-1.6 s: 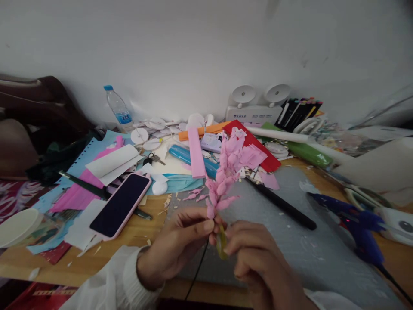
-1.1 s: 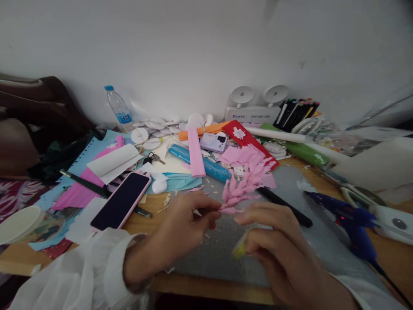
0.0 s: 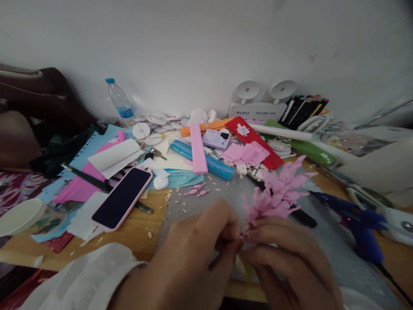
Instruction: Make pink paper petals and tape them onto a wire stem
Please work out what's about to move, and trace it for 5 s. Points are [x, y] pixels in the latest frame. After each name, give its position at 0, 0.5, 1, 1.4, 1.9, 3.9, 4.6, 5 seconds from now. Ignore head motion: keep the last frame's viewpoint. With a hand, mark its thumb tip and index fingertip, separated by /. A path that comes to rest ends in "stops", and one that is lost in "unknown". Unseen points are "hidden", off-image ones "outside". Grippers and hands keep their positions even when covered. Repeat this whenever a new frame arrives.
pink paper flower on wire stem: [274, 195] [273, 195] [266, 194] [264, 195] [271, 195] [233, 167] [230, 173] [231, 172]
yellowish tape roll: [243, 263] [245, 265] [242, 259] [240, 260] [238, 265] [238, 212] [237, 207] [238, 212]
left hand: [228, 240]/[231, 243] [221, 244]/[227, 257] [215, 247]/[222, 264] [220, 245]/[218, 270] [217, 247]/[210, 271] [216, 204]/[198, 198] [212, 205]/[216, 199] [211, 201]/[215, 200]
right hand: [258, 247]/[248, 256] [259, 241]/[247, 245] [247, 242]/[237, 235] [247, 241]/[235, 224] [255, 255]/[233, 240] [252, 227]/[253, 202] [234, 210]/[224, 201] [239, 212]/[225, 204]

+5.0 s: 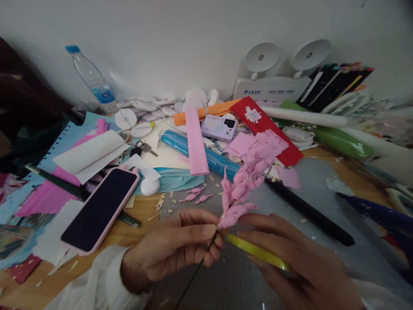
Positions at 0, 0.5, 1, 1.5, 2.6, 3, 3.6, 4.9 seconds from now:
pink paper flower on wire stem: [244, 183] [242, 182] [243, 183] [234, 181] [265, 204] [262, 200] [250, 198] [298, 182]
yellowish tape roll: [259, 253] [257, 253] [252, 266] [241, 238] hidden hidden hidden hidden
left hand: [214, 230]/[220, 226] [220, 231]/[222, 235] [225, 225]/[226, 236] [217, 214]/[216, 231] [235, 247]/[240, 257] [235, 246]/[234, 256] [221, 234]/[230, 242] [249, 236]/[247, 261]
right hand: [259, 249]/[237, 238] [256, 255]/[233, 239] [269, 271]/[240, 253] [243, 244]/[237, 240] [240, 242]/[234, 246] [240, 241]/[237, 248] [233, 240]/[229, 235] [263, 244]/[258, 232]

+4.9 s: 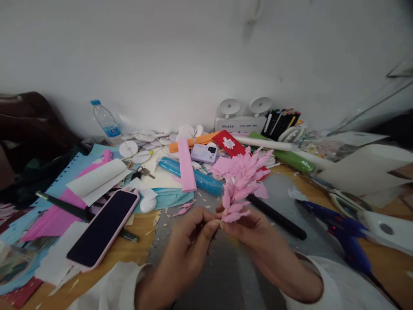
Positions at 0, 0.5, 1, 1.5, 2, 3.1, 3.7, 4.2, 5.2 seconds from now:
pink paper flower on wire stem: [240, 186] [228, 199] [220, 196] [221, 188] [232, 203] [233, 204] [229, 197] [230, 195] [225, 175]
yellowish tape roll: hidden [224, 293] [213, 272] [214, 227] [226, 249] [223, 251] [215, 246] [226, 254] [227, 256]
left hand: [216, 222]/[216, 240] [198, 261]/[205, 262] [195, 246]/[204, 247] [208, 222]/[210, 232] [210, 233]/[213, 252] [215, 236]/[222, 258] [211, 228]/[209, 244] [212, 228]/[212, 241] [213, 220]/[210, 226]
right hand: [221, 223]/[221, 219] [199, 258]/[203, 250] [198, 249]/[200, 236] [205, 234]/[204, 221] [209, 232]/[212, 236] [216, 233]/[212, 236] [214, 222]/[211, 225] [216, 219]/[214, 223] [234, 235]/[234, 232]

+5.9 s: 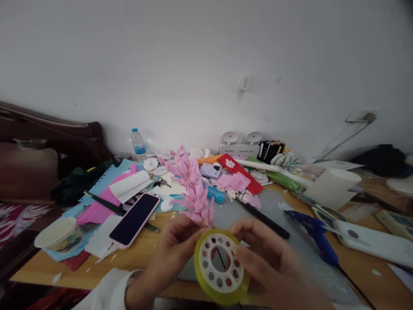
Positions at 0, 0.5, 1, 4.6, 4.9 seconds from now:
yellowish tape roll: [221, 264] [192, 231] [192, 225] [186, 222] [187, 222]
left hand: [214, 235]/[208, 231] [200, 210]/[197, 216] [196, 209]/[193, 213] [195, 215]/[197, 222] [199, 217]/[201, 225]

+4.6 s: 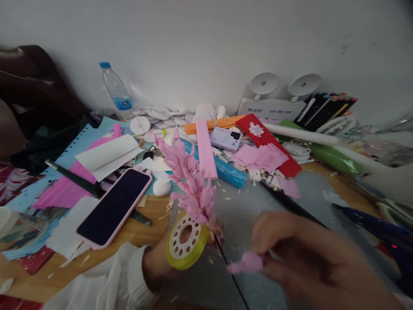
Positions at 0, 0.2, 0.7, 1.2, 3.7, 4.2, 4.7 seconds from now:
pink paper flower on wire stem: [194, 185] [196, 188] [214, 181] [221, 185] [215, 185] [214, 183] [213, 182]
yellowish tape roll: [187, 240] [189, 245] [194, 242] [199, 244] [192, 245] stops
twisted pink paper petal: [248, 263] [249, 236] [249, 241] [241, 236] [234, 240] [239, 239] [252, 235]
left hand: [204, 229]/[205, 234] [213, 239]/[216, 247] [223, 237]/[218, 245] [222, 243]/[221, 247] [211, 228]/[209, 242] unknown
right hand: [251, 258]/[257, 254] [251, 235]/[254, 230] [253, 230]/[255, 235] [246, 229]/[249, 233] [229, 241]/[232, 247] [233, 247]/[237, 232] [255, 230]/[249, 235]

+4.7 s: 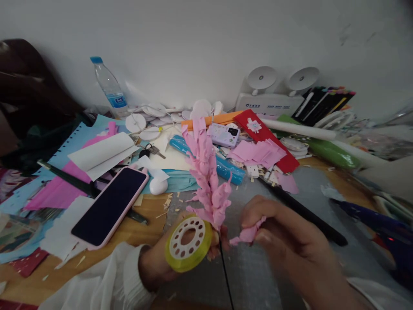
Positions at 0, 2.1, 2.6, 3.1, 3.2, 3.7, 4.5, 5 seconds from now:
pink paper flower on wire stem: [208, 179] [218, 180] [215, 181] [213, 181] [213, 181] [211, 181] [210, 179] [201, 179]
yellowish tape roll: [188, 242] [190, 255] [195, 255] [200, 255] [201, 255] [207, 256] [215, 258] [195, 262]
twisted pink paper petal: [248, 233] [233, 230] [233, 227] [234, 221] [234, 221] [232, 216] [222, 211] [218, 210]
left hand: [217, 226]/[218, 245] [224, 227]/[228, 245] unknown
right hand: [250, 228]/[245, 233] [230, 226]/[239, 235] [228, 222]/[233, 232] [233, 219]/[236, 228] [232, 218]/[236, 227] [231, 215]/[234, 225] [219, 217]/[228, 230] [211, 282]/[210, 263]

